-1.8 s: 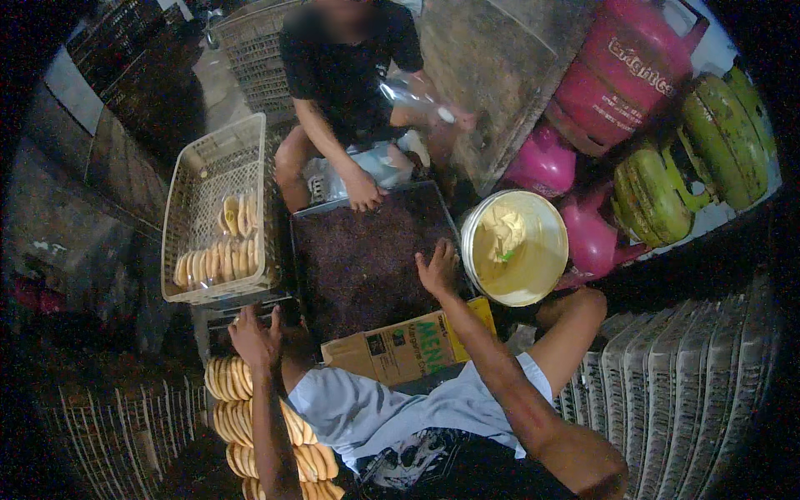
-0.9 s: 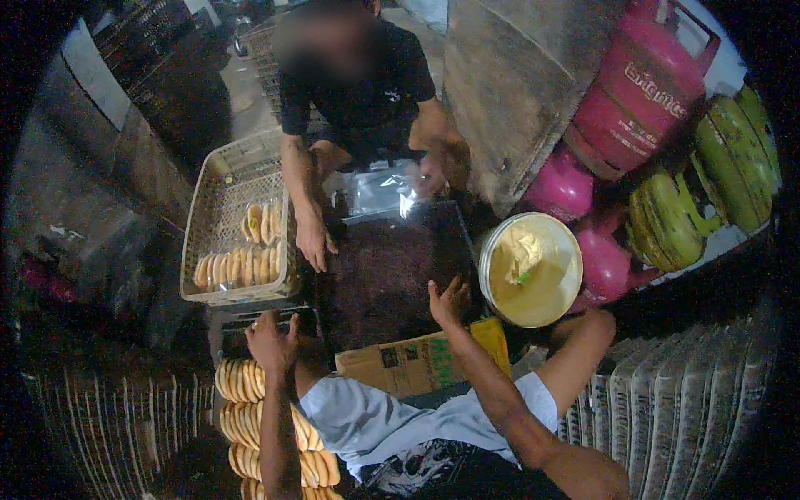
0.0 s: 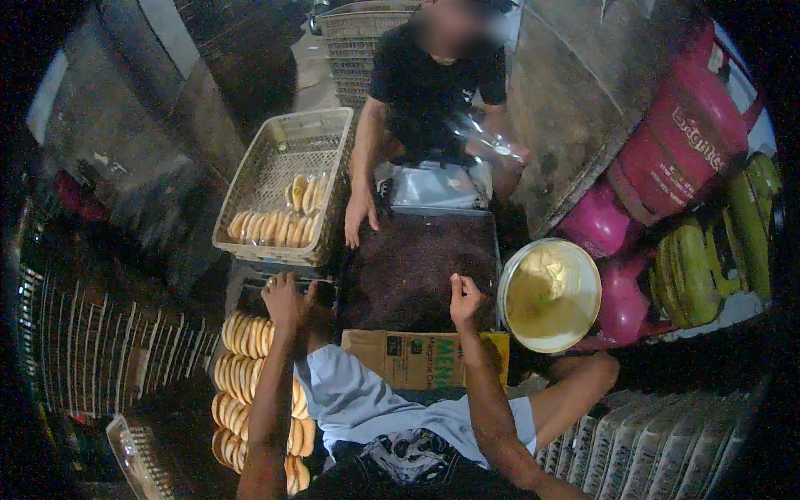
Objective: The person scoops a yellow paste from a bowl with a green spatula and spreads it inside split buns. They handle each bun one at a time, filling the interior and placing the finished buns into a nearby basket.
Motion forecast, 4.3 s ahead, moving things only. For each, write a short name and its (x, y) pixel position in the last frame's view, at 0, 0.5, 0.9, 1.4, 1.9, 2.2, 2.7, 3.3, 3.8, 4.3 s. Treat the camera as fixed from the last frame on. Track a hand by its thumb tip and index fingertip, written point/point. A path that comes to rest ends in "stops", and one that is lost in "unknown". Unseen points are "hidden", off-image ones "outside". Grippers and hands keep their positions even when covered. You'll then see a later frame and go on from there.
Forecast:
left hand: (314, 284)/(291, 277) (314, 283)/(290, 277) (314, 285)/(290, 280) (313, 289)/(289, 281) (317, 283)/(295, 279) (307, 273)/(295, 266) (293, 353)/(274, 353) (285, 332)/(244, 325) (271, 327)/(242, 313) (275, 335)/(258, 318)
right hand: (455, 276)/(455, 275) (377, 322)/(401, 287) (373, 359)/(377, 328) (373, 360)/(377, 328) (377, 358)/(381, 328) (382, 357)/(385, 327) (392, 348)/(385, 329) (401, 348)/(395, 330) (402, 352)/(397, 332) (392, 350)/(385, 328)

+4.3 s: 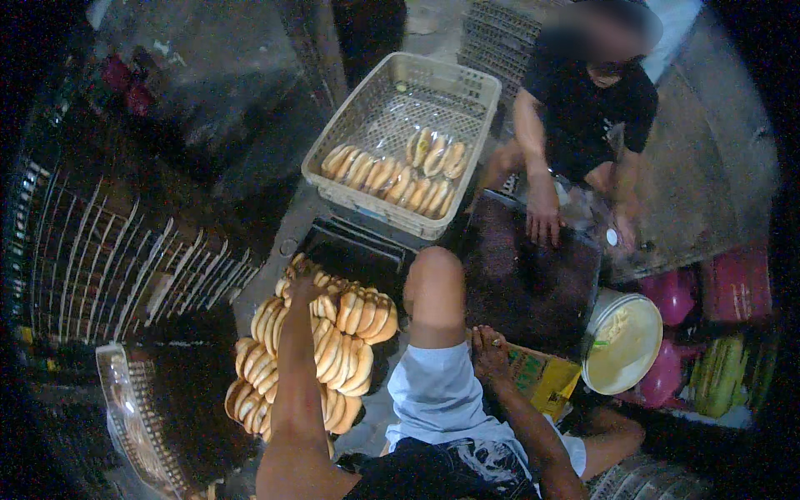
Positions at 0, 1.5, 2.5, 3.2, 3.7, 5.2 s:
stack of split buns: (308, 286) (506, 371) (495, 377) (499, 375) hidden (516, 369)
stack of split buns: (368, 312) (368, 312) (365, 308) (347, 280) (566, 364) (562, 368)
stack of split buns: (270, 322) (270, 322) (270, 322) (270, 322) (270, 322) (287, 329)
left hand: (333, 291)/(315, 265) (483, 437)/(491, 410) (387, 317)/(370, 295) (345, 278)/(318, 252) (514, 375)/(555, 355) (322, 347)/(286, 328)
right hand: (474, 350)/(478, 328) (520, 353)/(511, 341) (504, 356)/(506, 325) (489, 357)/(499, 322) (626, 362)/(578, 332) (571, 362)/(581, 335)

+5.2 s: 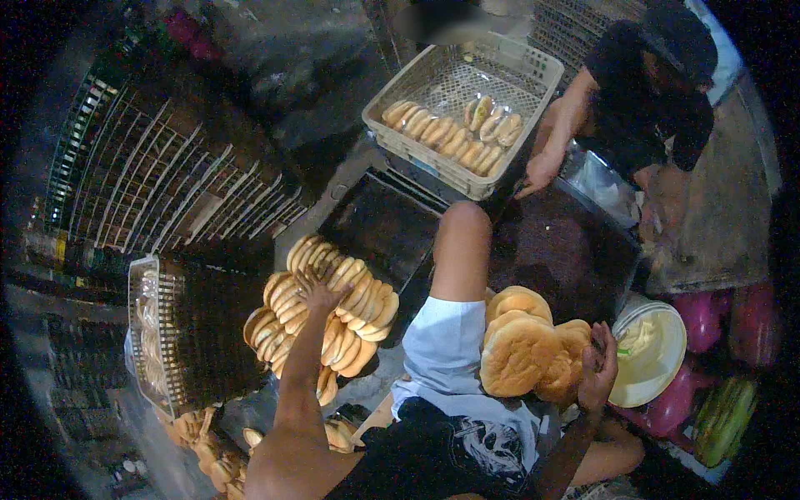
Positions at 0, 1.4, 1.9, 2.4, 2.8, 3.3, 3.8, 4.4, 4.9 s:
stack of split buns: (322, 266) (331, 225) (699, 401) (593, 392) (596, 386) (608, 400) stops
left hand: (352, 289)/(321, 265) (326, 243)/(296, 205) (557, 413)/(595, 411) (510, 439)/(532, 414) (526, 408)/(533, 386) (526, 410)/(522, 389) (527, 414)/(521, 392) (528, 407)/(511, 389) (536, 406)/(526, 387)
right hand: (587, 347)/(604, 324) (590, 361)/(599, 333) (632, 376)/(618, 348) (573, 390)/(567, 381) (582, 359)/(574, 352) (611, 342)/(598, 337) (569, 328)/(556, 331) (568, 335)/(577, 331) (595, 354)/(593, 348)

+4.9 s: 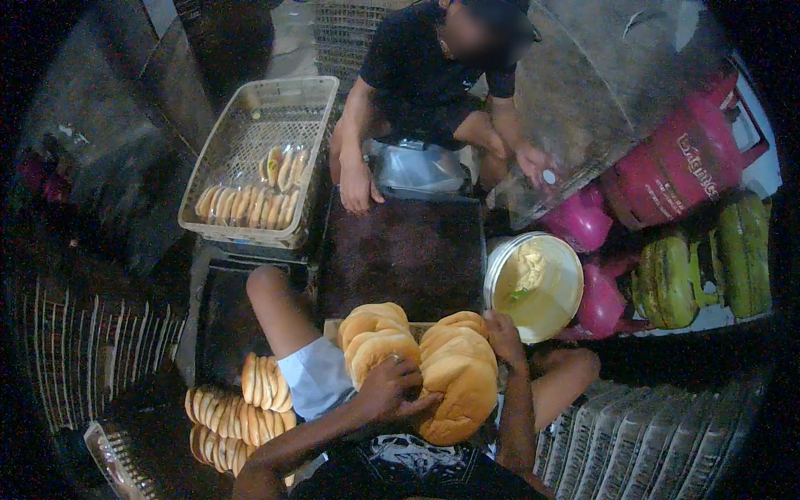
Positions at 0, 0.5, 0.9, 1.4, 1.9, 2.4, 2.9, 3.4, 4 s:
stack of split buns: (456, 385) (458, 379) (451, 376) (443, 379) (464, 378) (467, 369) (480, 373) (488, 385) (500, 383)
stack of split buns: (266, 382) (266, 382) (266, 382) (255, 377) (247, 351) (325, 378) (412, 407) (404, 407) (453, 386)
left hand: (434, 399)/(415, 388) (429, 375)/(416, 369) (270, 342)/(240, 334) (287, 379)/(239, 364) (249, 349)/(213, 336) (358, 400)/(323, 346) (399, 415)/(405, 346) (403, 403)/(429, 365) (401, 401)/(411, 345)
right hand: (477, 319)/(478, 312) (458, 375)/(477, 314) (472, 357)/(483, 308) (473, 363)/(484, 312) (474, 365)/(487, 315) (475, 362)/(486, 315) (473, 368)/(487, 320) (473, 395)/(486, 343) (470, 421)/(495, 356)

